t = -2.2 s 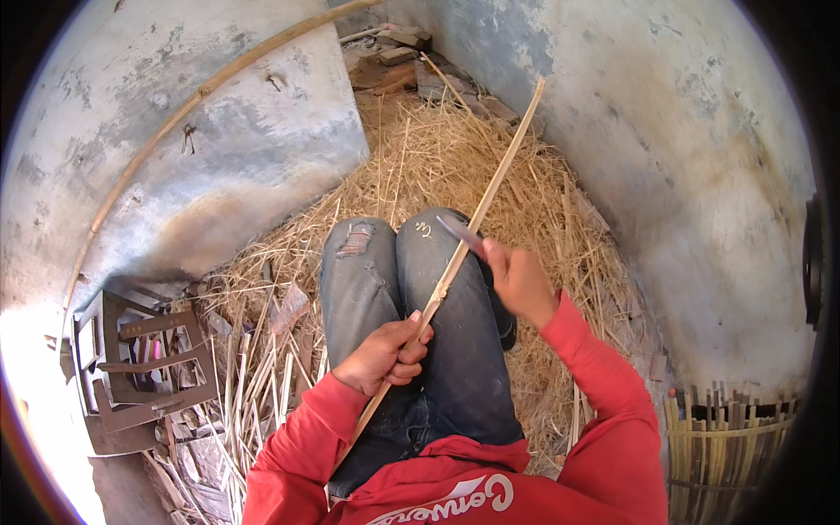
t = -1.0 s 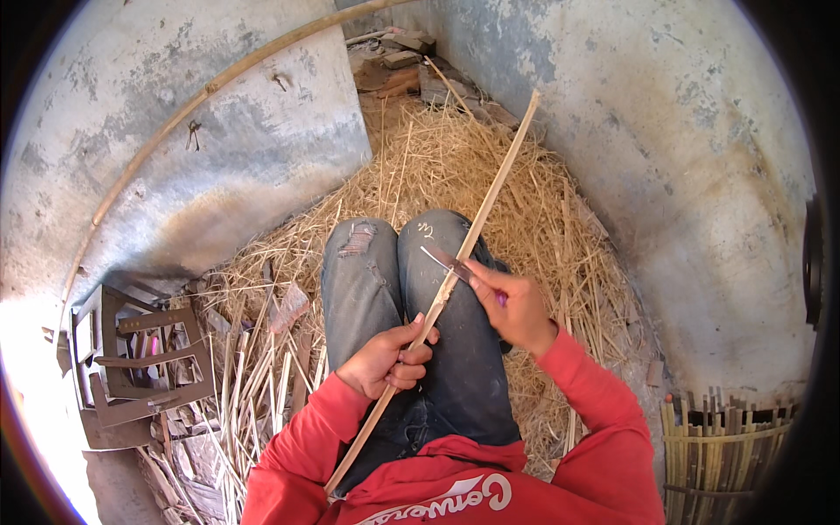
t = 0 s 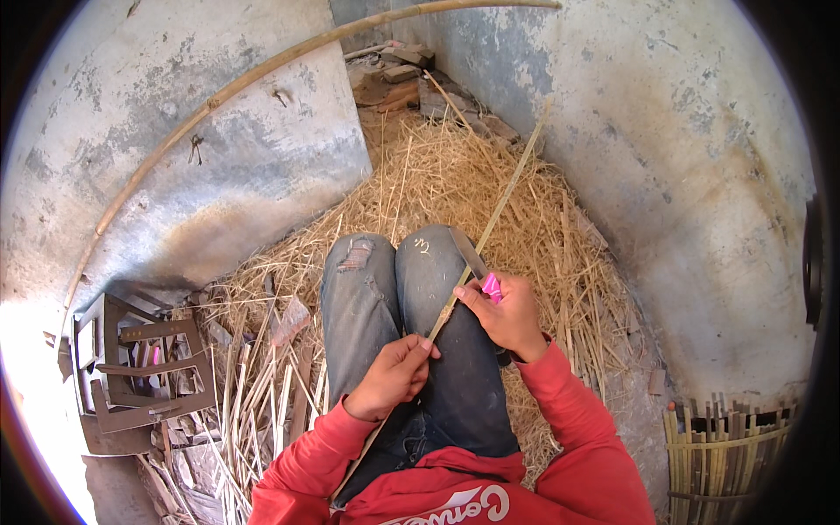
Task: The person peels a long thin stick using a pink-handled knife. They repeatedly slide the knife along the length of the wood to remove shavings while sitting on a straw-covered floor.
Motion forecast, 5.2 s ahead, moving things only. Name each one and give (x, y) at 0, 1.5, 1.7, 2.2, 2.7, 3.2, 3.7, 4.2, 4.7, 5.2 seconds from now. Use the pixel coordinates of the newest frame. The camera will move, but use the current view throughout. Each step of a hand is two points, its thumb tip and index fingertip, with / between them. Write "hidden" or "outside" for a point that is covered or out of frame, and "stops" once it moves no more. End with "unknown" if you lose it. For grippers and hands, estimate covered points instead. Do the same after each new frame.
long thin bamboo stick: (446, 311) (425, 333) (437, 309) (444, 294) (418, 336) (443, 296) (443, 297) (444, 300) (429, 296) (385, 388)
pink-handled knife: (480, 269) (461, 270) (457, 278) (475, 279) (504, 178) (456, 272) (475, 285) (473, 290) (503, 306) (511, 214)
left hand: (426, 341)/(437, 357) (409, 360)/(423, 373) (422, 338)/(436, 352) (422, 320)/(440, 337) (390, 361)/(403, 379) (416, 322)/(433, 339) (416, 321)/(433, 339) (424, 326)/(436, 344) (403, 321)/(415, 341) (358, 410)/(364, 431)
right hand: (459, 290)/(473, 297) (471, 270)/(477, 291) (469, 278)/(478, 299) (478, 274)/(479, 304) (508, 187)/(510, 208) (466, 278)/(478, 301) (479, 272)/(493, 305) (459, 304)/(475, 314) (478, 324)/(485, 325) (516, 217)/(522, 239)

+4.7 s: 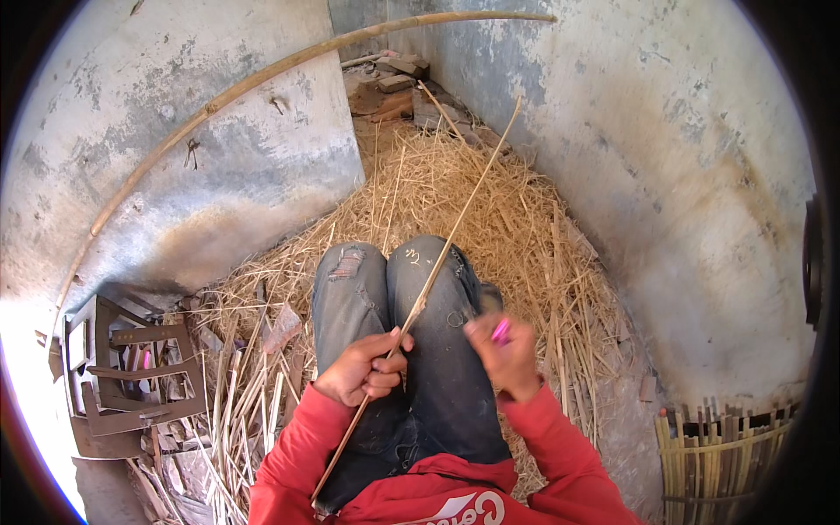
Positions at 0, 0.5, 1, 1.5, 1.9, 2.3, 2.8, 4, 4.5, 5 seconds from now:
long thin bamboo stick: (420, 304) (377, 396) (380, 389) (415, 337) (429, 317) (432, 309) (428, 318) (416, 347) (373, 386) (409, 338)
pink-handled knife: (493, 315) (501, 224) (459, 244) (435, 290) (439, 308) (452, 290) (543, 260) (497, 231) (499, 221) (448, 281)
left hand: (394, 329)/(406, 349) (349, 417)/(356, 438) (355, 409)/(361, 429) (392, 361)/(401, 380) (408, 335)/(416, 354) (409, 336)/(418, 355) (403, 340)/(414, 360) (400, 374)/(409, 386) (352, 411)/(365, 424) (392, 364)/(403, 379)
right hand: (469, 332)/(475, 334) (506, 227)/(512, 249) (468, 248)/(481, 267) (445, 291)/(462, 307) (451, 307)/(464, 327) (437, 308)/(462, 321) (524, 266)/(529, 264) (507, 236)/(506, 258) (506, 225)/(506, 244) (462, 286)/(468, 306)

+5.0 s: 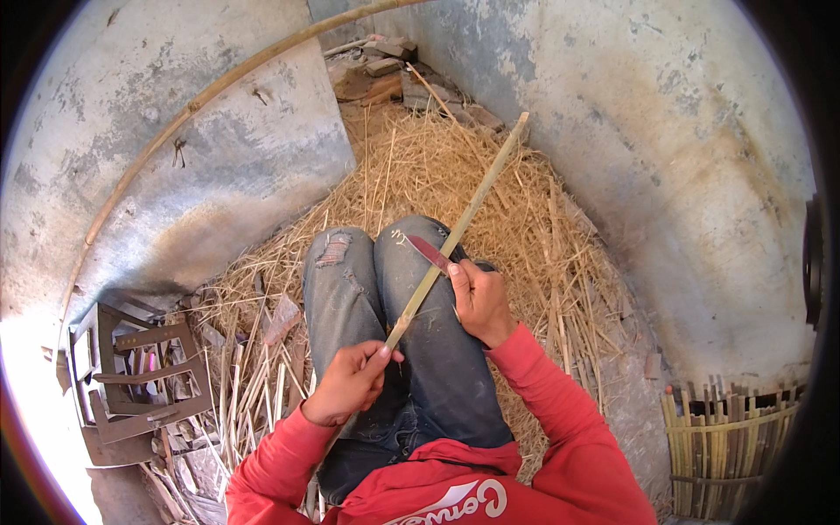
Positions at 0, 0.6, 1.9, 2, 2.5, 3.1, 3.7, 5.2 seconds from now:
long thin bamboo stick: (403, 322) (420, 289) (360, 388) (361, 386) (406, 321) (423, 296) (416, 298) (404, 331)
pink-handled knife: (441, 261) (467, 256) (494, 182) (469, 198) (442, 255) (456, 268) (463, 291) (443, 268)
left hand: (387, 349)/(400, 364) (407, 317)/(419, 330) (334, 403)/(340, 428) (335, 403)/(351, 427) (382, 340)/(401, 363) (404, 317)/(419, 336) (394, 322)/(409, 345) (397, 345)/(385, 384)
right hand: (455, 266)/(463, 286) (467, 267)/(468, 288) (495, 191)/(501, 215) (476, 204)/(484, 228) (451, 258)/(466, 278) (456, 274)/(462, 300) (447, 317)/(458, 320) (455, 276)/(467, 294)

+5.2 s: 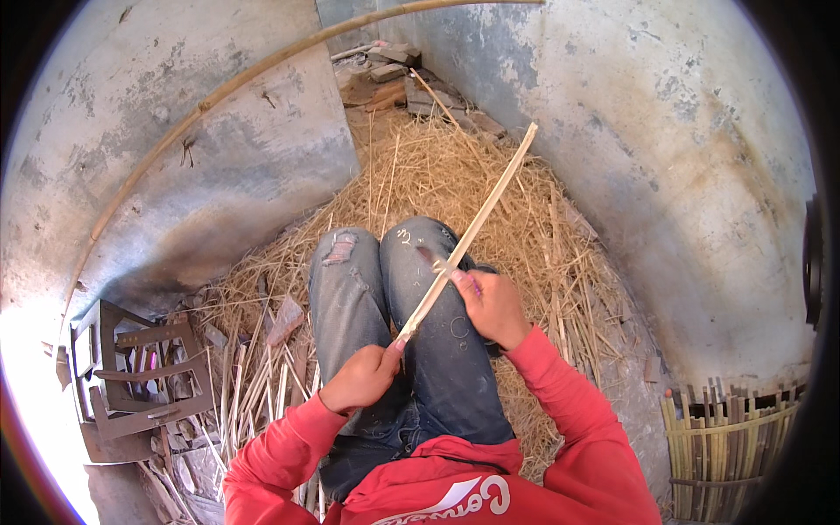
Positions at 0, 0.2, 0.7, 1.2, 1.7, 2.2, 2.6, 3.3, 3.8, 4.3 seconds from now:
long thin bamboo stick: (408, 329) (419, 316) (426, 305) (428, 306) (428, 314) (406, 338) (370, 368) (429, 300) (424, 308) (378, 355)
pink-handled knife: (446, 268) (441, 282) (442, 293) (469, 268) (444, 308) (537, 235) (496, 209) (437, 288) (501, 211) (464, 235)
left hand: (401, 343)/(388, 381) (410, 328)/(398, 370) (417, 321)/(406, 358) (417, 327)/(408, 352) (419, 332)/(411, 363) (393, 359)/(382, 382) (356, 389)/(347, 400) (413, 320)/(403, 334) (407, 332)/(396, 349) (363, 380)/(353, 386)
right hand: (458, 275)/(470, 294) (452, 289)/(465, 308) (448, 296)/(460, 312) (455, 287)/(463, 296) (436, 322)/(443, 320) (529, 246)/(534, 252) (503, 217)/(503, 232) (449, 293)/(460, 312) (507, 219)/(508, 242) (473, 241)/(478, 261)

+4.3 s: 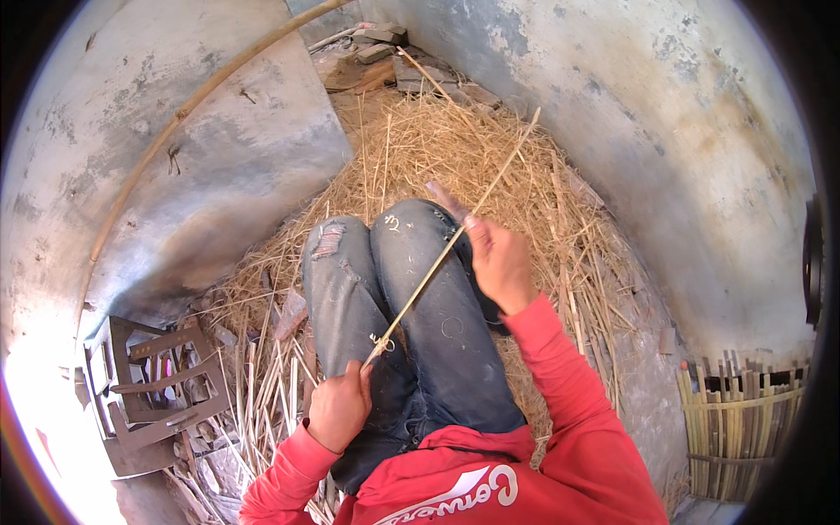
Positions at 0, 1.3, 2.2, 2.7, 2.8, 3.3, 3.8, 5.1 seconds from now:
long thin bamboo stick: (381, 345) (427, 279) (414, 301) (427, 285) (426, 286) (429, 286) (423, 279) (418, 300)
pink-handled knife: (461, 214) (428, 313) (453, 244) (439, 272) (437, 273) (460, 261) (488, 264) (437, 252)
left hand: (366, 372)/(356, 379) (414, 306)/(402, 322) (406, 321)/(396, 343) (418, 305)/(403, 338) (419, 306)/(405, 340) (419, 310)/(407, 326) (414, 306)/(409, 324) (405, 323)/(399, 335)
right hand: (471, 220)/(478, 240) (433, 323)/(441, 328) (463, 253)/(475, 269) (450, 278)/(466, 296) (448, 279)/(464, 299) (438, 287)/(449, 287) (468, 288)/(477, 290) (449, 257)/(462, 277)

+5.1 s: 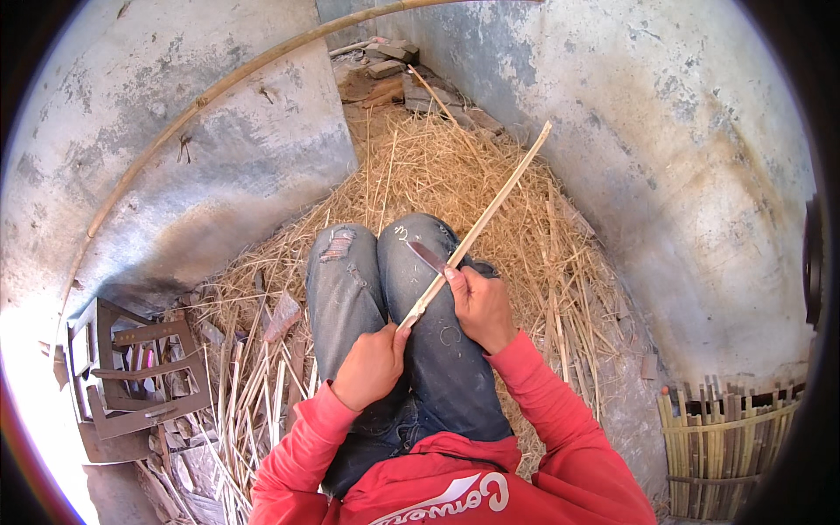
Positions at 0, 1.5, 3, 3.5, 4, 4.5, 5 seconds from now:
long thin bamboo stick: (417, 310) (377, 343) (428, 292) (428, 288) (413, 336) (408, 341) (422, 321)
pink-handled knife: (440, 265) (463, 232) (476, 255) (450, 288) (525, 236) (485, 243) (447, 288)
left hand: (405, 330)/(397, 342) (357, 363)/(350, 390) (415, 310)/(410, 334) (415, 306)/(411, 321) (394, 352)/(378, 378) (390, 353)/(374, 381) unknown
right hand: (451, 271)/(461, 290) (471, 237)/(476, 254) (480, 259)/(479, 294) (443, 309)/(460, 313) (530, 244)/(529, 261) (487, 251)/(496, 273) (451, 291)/(462, 313)

